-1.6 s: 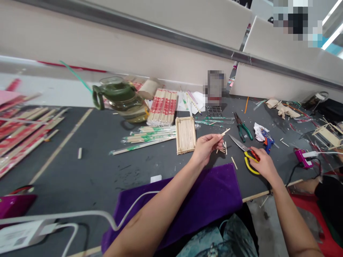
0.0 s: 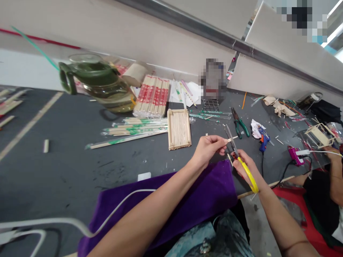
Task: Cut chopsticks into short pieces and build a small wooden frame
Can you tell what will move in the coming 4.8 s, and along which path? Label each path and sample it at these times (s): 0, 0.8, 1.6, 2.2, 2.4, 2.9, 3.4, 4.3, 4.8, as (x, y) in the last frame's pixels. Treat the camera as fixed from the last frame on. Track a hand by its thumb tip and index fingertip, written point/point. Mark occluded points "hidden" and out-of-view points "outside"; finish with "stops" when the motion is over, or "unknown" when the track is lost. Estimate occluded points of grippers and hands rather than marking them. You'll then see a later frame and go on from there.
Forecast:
left hand: (231, 141)/(226, 146) (227, 141)/(225, 145) (226, 141)/(224, 147) (225, 142)/(223, 148) (218, 144)/(217, 147) (224, 140)/(221, 147) (224, 139)/(222, 148) (225, 140)/(223, 147) (224, 139)/(222, 144)

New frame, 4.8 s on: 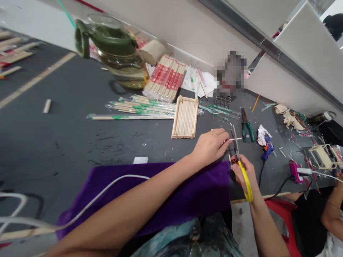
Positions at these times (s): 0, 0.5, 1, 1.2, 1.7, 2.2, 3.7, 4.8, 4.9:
scissors with red and yellow handles: (239, 161) (242, 162) (239, 159) (240, 160) (241, 161) hidden (249, 155) stops
wooden chopstick piece: (235, 139) (236, 139) (233, 138) (234, 138) (234, 139) (232, 136) (222, 137) (225, 137) (225, 137)
left hand: (230, 140)/(226, 145) (233, 142)/(229, 148) (230, 141)/(228, 143) (230, 141)/(228, 144) (230, 139)/(229, 145) (227, 136)/(227, 143) (220, 136)/(217, 140) (228, 137)/(224, 137) (229, 139)/(225, 138)

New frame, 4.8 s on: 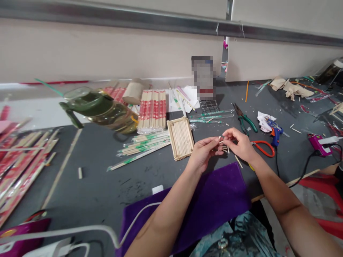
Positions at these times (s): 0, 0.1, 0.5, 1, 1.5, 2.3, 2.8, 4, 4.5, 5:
wooden chopstick piece: (220, 140) (221, 140) (222, 142) (222, 143) (222, 141) (215, 146) (217, 142) stops
wooden chopstick piece: (224, 138) (225, 137) (224, 139) (224, 140) (226, 139) (226, 141) (225, 144) (225, 142) (229, 146) hidden
left hand: (222, 139)/(222, 140) (224, 141)/(223, 140) (226, 143)/(226, 144) (225, 143)/(226, 145) (221, 142)/(223, 139) (209, 145)/(216, 142) (213, 145)/(221, 143) (216, 148)/(220, 149) (211, 146)/(217, 140) (218, 151)/(220, 142)
right hand: (224, 140)/(222, 138) (224, 140)/(224, 134) (224, 141)/(224, 129) (224, 141)/(221, 130) (228, 138)/(227, 140) (228, 141)/(225, 142) (225, 147)/(223, 146) (227, 142)/(225, 144) (229, 139)/(225, 141) (226, 148)/(224, 145)

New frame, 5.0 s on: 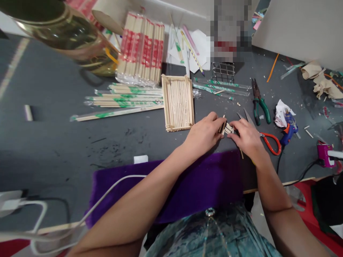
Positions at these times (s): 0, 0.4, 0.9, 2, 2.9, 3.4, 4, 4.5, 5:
wooden chopstick piece: hidden hidden hidden (232, 127) (227, 126) (225, 124) (225, 124) (225, 123) (228, 124)
short chopstick offcut: (228, 129) (227, 130) (228, 130) (225, 145) stops
left hand: (221, 133)/(224, 124) (220, 134)/(224, 125) (220, 133)/(227, 125) (218, 130)/(225, 129) (217, 132)/(223, 118) (219, 131)/(222, 117) (220, 131)/(222, 115) (221, 129)/(223, 118) (217, 128)/(221, 121)
right hand: (230, 133)/(228, 129) (233, 129)/(229, 132) (227, 132)/(225, 127) (232, 131)/(227, 125) (227, 132)/(225, 119) (226, 131)/(223, 121) (226, 130)/(223, 120) (226, 130)/(220, 125) (228, 129)/(222, 126)

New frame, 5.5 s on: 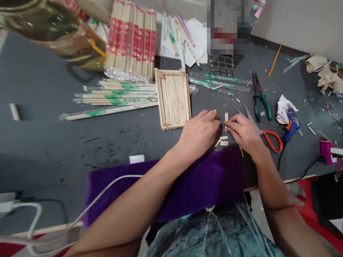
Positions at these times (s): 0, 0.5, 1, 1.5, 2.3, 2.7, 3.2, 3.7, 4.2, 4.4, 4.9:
wooden chopstick piece: (227, 121) (228, 121) (231, 121) (232, 121) (232, 121) (232, 121) (232, 121) (232, 121) (232, 121) (232, 121) (234, 124)
short wooden crosspiece: (224, 138) (224, 138) (224, 138) (224, 138) (224, 137) (224, 137) (224, 138) (234, 124) (229, 128) stops
left hand: (216, 126)/(217, 129) (218, 126)/(226, 127) (217, 125)/(223, 128) (217, 125)/(223, 127) (216, 120)/(218, 122) (217, 120)/(217, 123) (217, 119)/(218, 124) (219, 122)/(221, 124) stops
right hand: (228, 127)/(222, 125) (231, 127)/(224, 125) (235, 125)/(228, 124) (235, 125)/(228, 125) (227, 134)/(226, 137) (226, 134)/(227, 138) (225, 135)/(226, 139) (237, 123)/(235, 128) (231, 127)/(230, 131) stops

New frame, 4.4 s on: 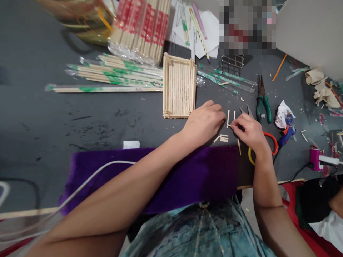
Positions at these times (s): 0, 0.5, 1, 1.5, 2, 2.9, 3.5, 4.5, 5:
wooden chopstick piece: (234, 119) (235, 122) (236, 126) (236, 123) stops
left hand: (221, 119)/(223, 122) (222, 119)/(224, 122) (225, 122)/(227, 124) (227, 125)/(229, 125) (229, 126)/(228, 127) (230, 127)/(229, 128) (228, 125)/(224, 128) (227, 120)/(230, 120) (226, 122)/(229, 123)
right hand: (233, 125)/(231, 129) (235, 125)/(233, 129) (239, 121)/(237, 125) (239, 121)/(233, 121) (237, 124)/(230, 124) (237, 125)/(229, 124) (237, 125)/(231, 125) (240, 123)/(235, 122) (227, 128)/(226, 129)

